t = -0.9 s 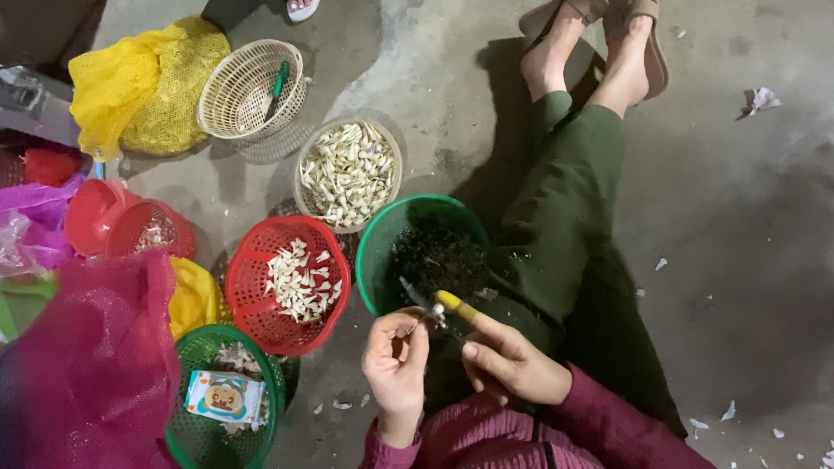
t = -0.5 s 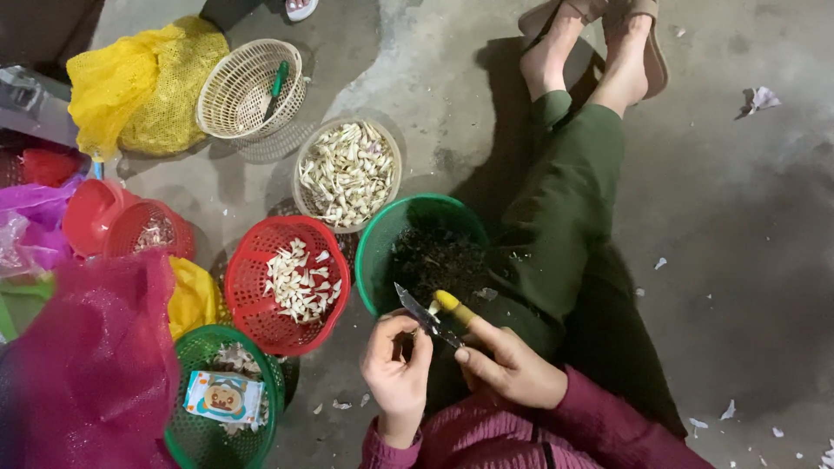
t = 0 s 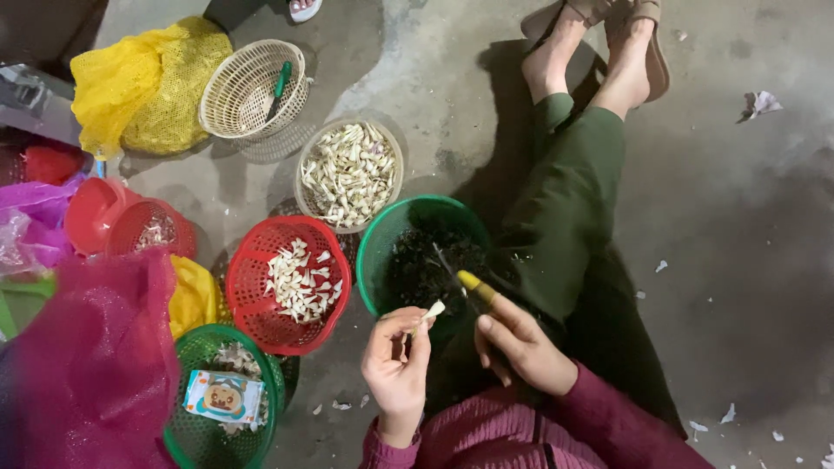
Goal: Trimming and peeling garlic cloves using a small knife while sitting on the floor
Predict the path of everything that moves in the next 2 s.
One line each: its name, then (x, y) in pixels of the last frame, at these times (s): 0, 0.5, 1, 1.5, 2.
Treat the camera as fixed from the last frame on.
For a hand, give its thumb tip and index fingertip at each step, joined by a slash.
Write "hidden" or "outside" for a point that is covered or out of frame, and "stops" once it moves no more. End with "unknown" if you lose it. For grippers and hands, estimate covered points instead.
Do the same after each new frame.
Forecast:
small knife with green handle: (474, 302) (458, 327) (472, 319) (480, 316) (461, 328)
right hand: (484, 322)/(467, 279) (474, 343)/(452, 294) (482, 329)/(456, 290) (484, 321)/(460, 287) (475, 341)/(447, 306)

